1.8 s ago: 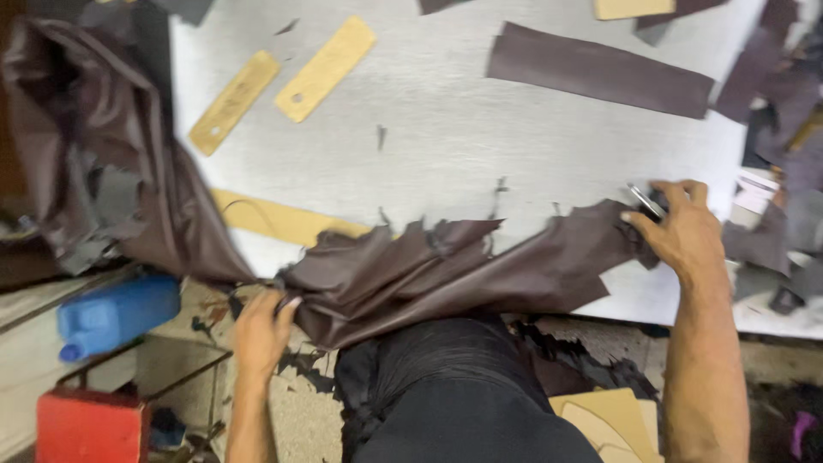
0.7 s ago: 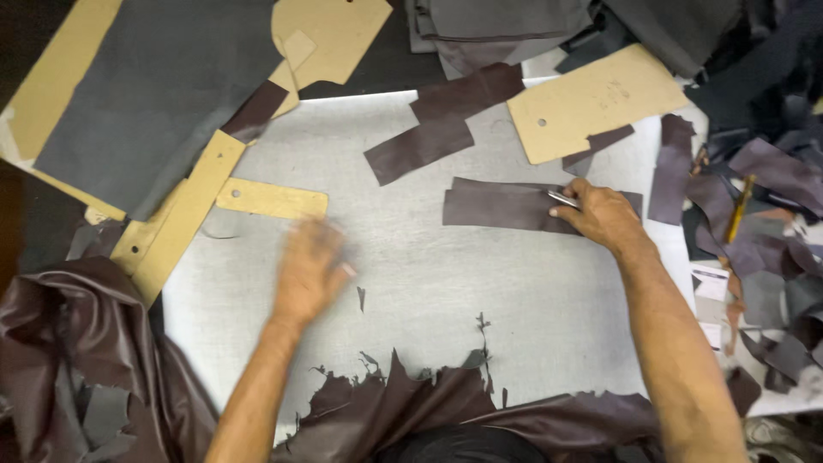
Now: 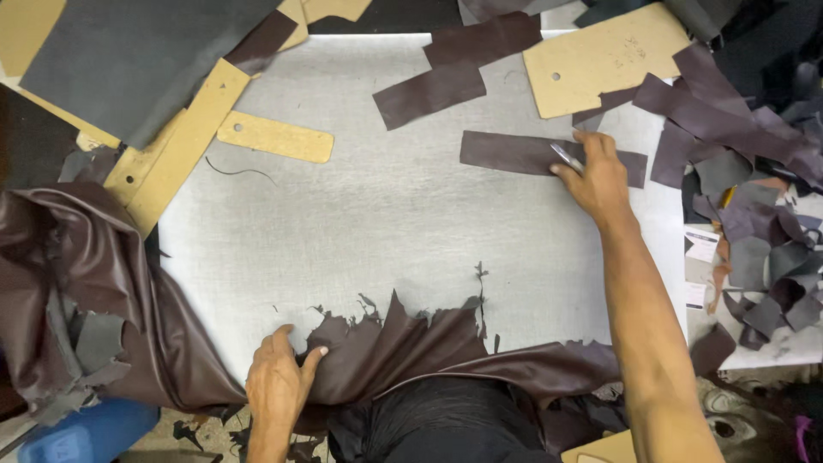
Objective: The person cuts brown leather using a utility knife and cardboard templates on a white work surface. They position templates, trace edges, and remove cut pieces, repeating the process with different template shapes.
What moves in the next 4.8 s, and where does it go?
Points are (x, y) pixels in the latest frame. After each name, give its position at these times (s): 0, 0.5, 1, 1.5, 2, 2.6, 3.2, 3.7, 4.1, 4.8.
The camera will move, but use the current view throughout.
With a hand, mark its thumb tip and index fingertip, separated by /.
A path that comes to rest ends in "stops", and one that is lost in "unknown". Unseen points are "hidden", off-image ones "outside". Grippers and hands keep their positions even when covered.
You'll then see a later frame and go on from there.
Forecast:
brown leather hide: (418, 354) (394, 349) (398, 262) (403, 209) (424, 222) (456, 229) (438, 260) (445, 236) (426, 238) (413, 229)
metal utility knife: (567, 158) (523, 247) (584, 205) (620, 274) (641, 333) (693, 302) (747, 292) stops
brown leather strip: (547, 157) (704, 145) hidden hidden hidden hidden hidden hidden hidden hidden
large taped cardboard template: (28, 39) (28, 39) (28, 39) (28, 39) (28, 39) (28, 39) (28, 39) (28, 39) (28, 39) (45, 30)
left hand: (322, 346)/(288, 328) (308, 346)/(294, 341) (285, 160)/(275, 158) (242, 245)/(225, 235) (305, 303)/(290, 311) (377, 315)/(355, 297) (578, 346)/(578, 294) (353, 276)/(318, 244) (307, 225)/(293, 220) (83, 89)/(92, 86)
right hand: (562, 174)/(583, 145) (515, 256)/(536, 243) (558, 201)/(562, 209) (608, 278)/(617, 275) (636, 318)/(644, 331) (670, 306)/(688, 296) (621, 293)/(643, 272) (475, 257)/(476, 216) (529, 169)/(547, 154) (529, 178)/(545, 164)

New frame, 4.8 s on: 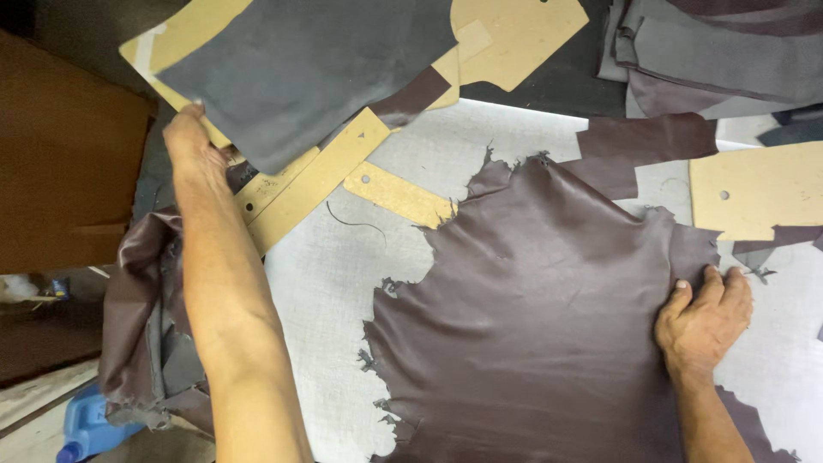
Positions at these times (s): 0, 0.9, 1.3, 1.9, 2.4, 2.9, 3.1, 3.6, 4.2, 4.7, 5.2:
brown leather hide: (534, 328) (622, 348) (548, 373) stops
large taped cardboard template: (180, 45) (439, 275) (533, 359) (539, 369) (526, 367) (615, 383) (545, 349) (549, 369) (623, 356) (571, 315) (569, 318)
right hand: (683, 292)/(708, 281) (787, 284)/(788, 273) outside outside/(705, 439) (607, 454)/(667, 435) (621, 425)/(683, 414) (612, 420)/(678, 411) outside outside outside outside

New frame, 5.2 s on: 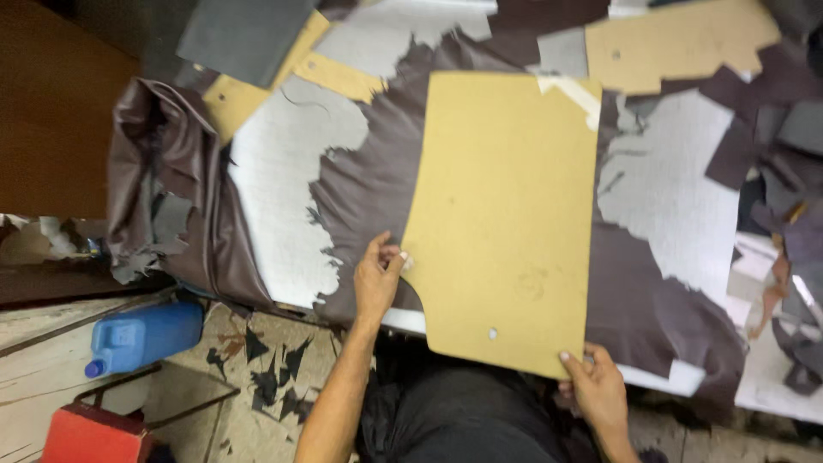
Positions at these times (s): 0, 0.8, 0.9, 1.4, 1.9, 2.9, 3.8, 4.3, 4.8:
large taped cardboard template: (508, 219) (231, 93) (229, 96) (256, 119) stops
long notched cardboard template: hidden outside outside outside (563, 22) (614, 297) (560, 280) (550, 259) (567, 259)
left hand: (407, 257)/(392, 233) (165, 125)/(117, 102) (224, 135)/(172, 106) (309, 170)/(279, 138) (325, 166)/(295, 138) (339, 219)/(369, 203) (411, 237)/(408, 206) (414, 304)/(419, 273) (376, 293)/(361, 250)
right hand: (563, 356)/(571, 351) (451, 115)/(458, 106) (439, 52)/(445, 42) outside (740, 73)/(752, 66) (795, 263)/(796, 249) (649, 365)/(674, 345) (667, 356)/(687, 340) (672, 360)/(694, 345)

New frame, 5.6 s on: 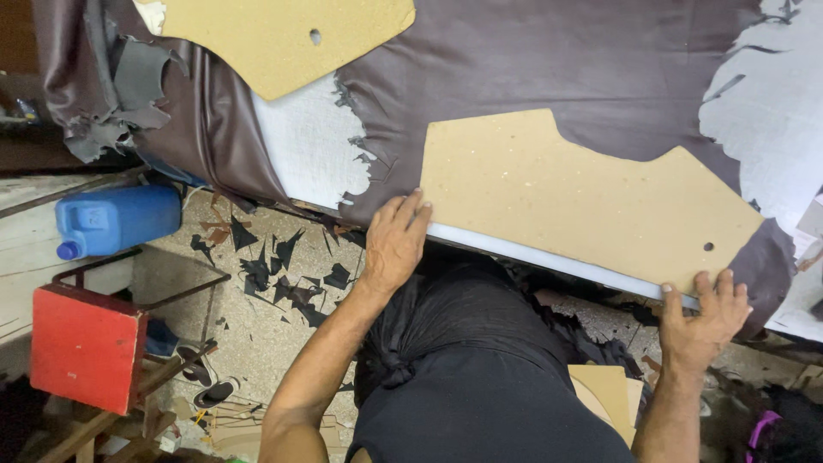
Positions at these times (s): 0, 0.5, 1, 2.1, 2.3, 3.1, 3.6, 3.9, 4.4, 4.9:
long notched cardboard template: (585, 208) (581, 198) (610, 202) (635, 197) (630, 205) (638, 216) (605, 214) (607, 207) (599, 202) (622, 201)
left hand: (424, 222)/(424, 204) (461, 211)/(452, 183) (708, 290)/(739, 243) (721, 286)/(745, 244) (719, 278)/(747, 241) (724, 266)/(752, 239) (437, 244)/(449, 221) (431, 224)/(438, 199) (400, 214)/(425, 197) (457, 214)/(458, 195)
right hand: (663, 290)/(695, 281) (715, 298)/(740, 286) (764, 216)/(778, 212) outside outside (729, 301)/(745, 289) (708, 296)/(722, 284) (713, 310)/(723, 299) (710, 303)/(719, 293) (717, 307)/(729, 299)

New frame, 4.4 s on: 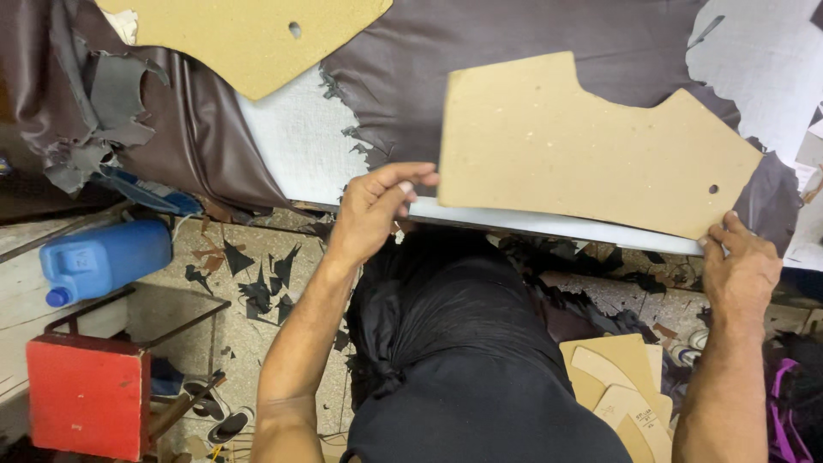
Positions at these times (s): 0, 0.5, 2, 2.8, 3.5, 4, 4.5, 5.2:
long notched cardboard template: (594, 157) (616, 153) (639, 156) (682, 162) (662, 163) (665, 167) (662, 167) (663, 160)
left hand: (402, 189)/(425, 169) (457, 185)/(456, 165) (469, 187)/(470, 169) (574, 198)/(572, 176) (742, 236)/(767, 171) (746, 231)/(760, 169) stops
right hand: (710, 246)/(717, 235) (717, 249)/(728, 239) (758, 248)/(775, 230) (807, 228)/outside (800, 156)/(812, 143) outside outside outside

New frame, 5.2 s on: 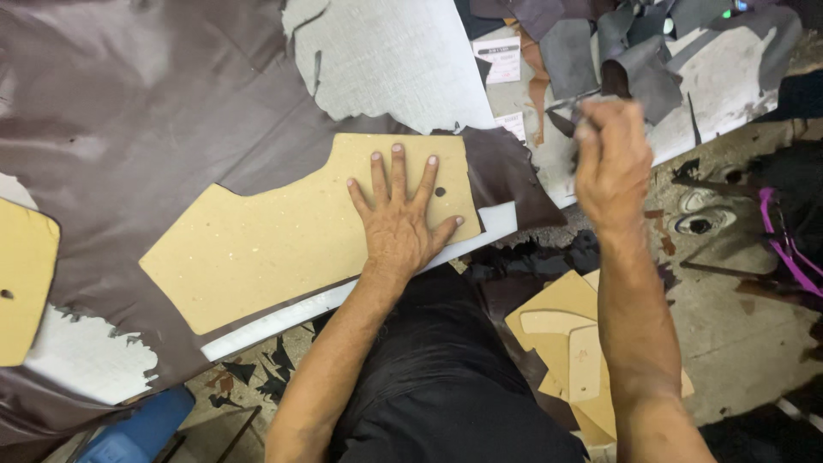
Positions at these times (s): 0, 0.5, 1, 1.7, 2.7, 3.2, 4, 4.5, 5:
metal utility knife: (588, 99) (469, 218) (448, 211) (375, 230) (187, 293) (480, 206) (484, 203) (490, 206) (159, 244)
long notched cardboard template: (309, 234) (337, 206) (286, 237) (316, 217) (241, 239) (299, 202) (313, 196) (316, 207) (265, 235)
left hand: (463, 221)/(435, 157) (364, 238)/(352, 200) (171, 353)/(157, 327) (172, 332)/(146, 347) (190, 320)/(161, 306) (221, 300)/(195, 287) (233, 297)/(202, 288) (231, 301)/(199, 291) (253, 280)/(184, 243)
right hand: (581, 125)/(581, 113) (461, 224)/(476, 193) (444, 230)/(472, 202) (368, 225)/(376, 206) (207, 279)/(191, 266) (475, 196)/(474, 171) (488, 193)/(484, 174) (482, 204)/(485, 177) (207, 228)/(185, 227)

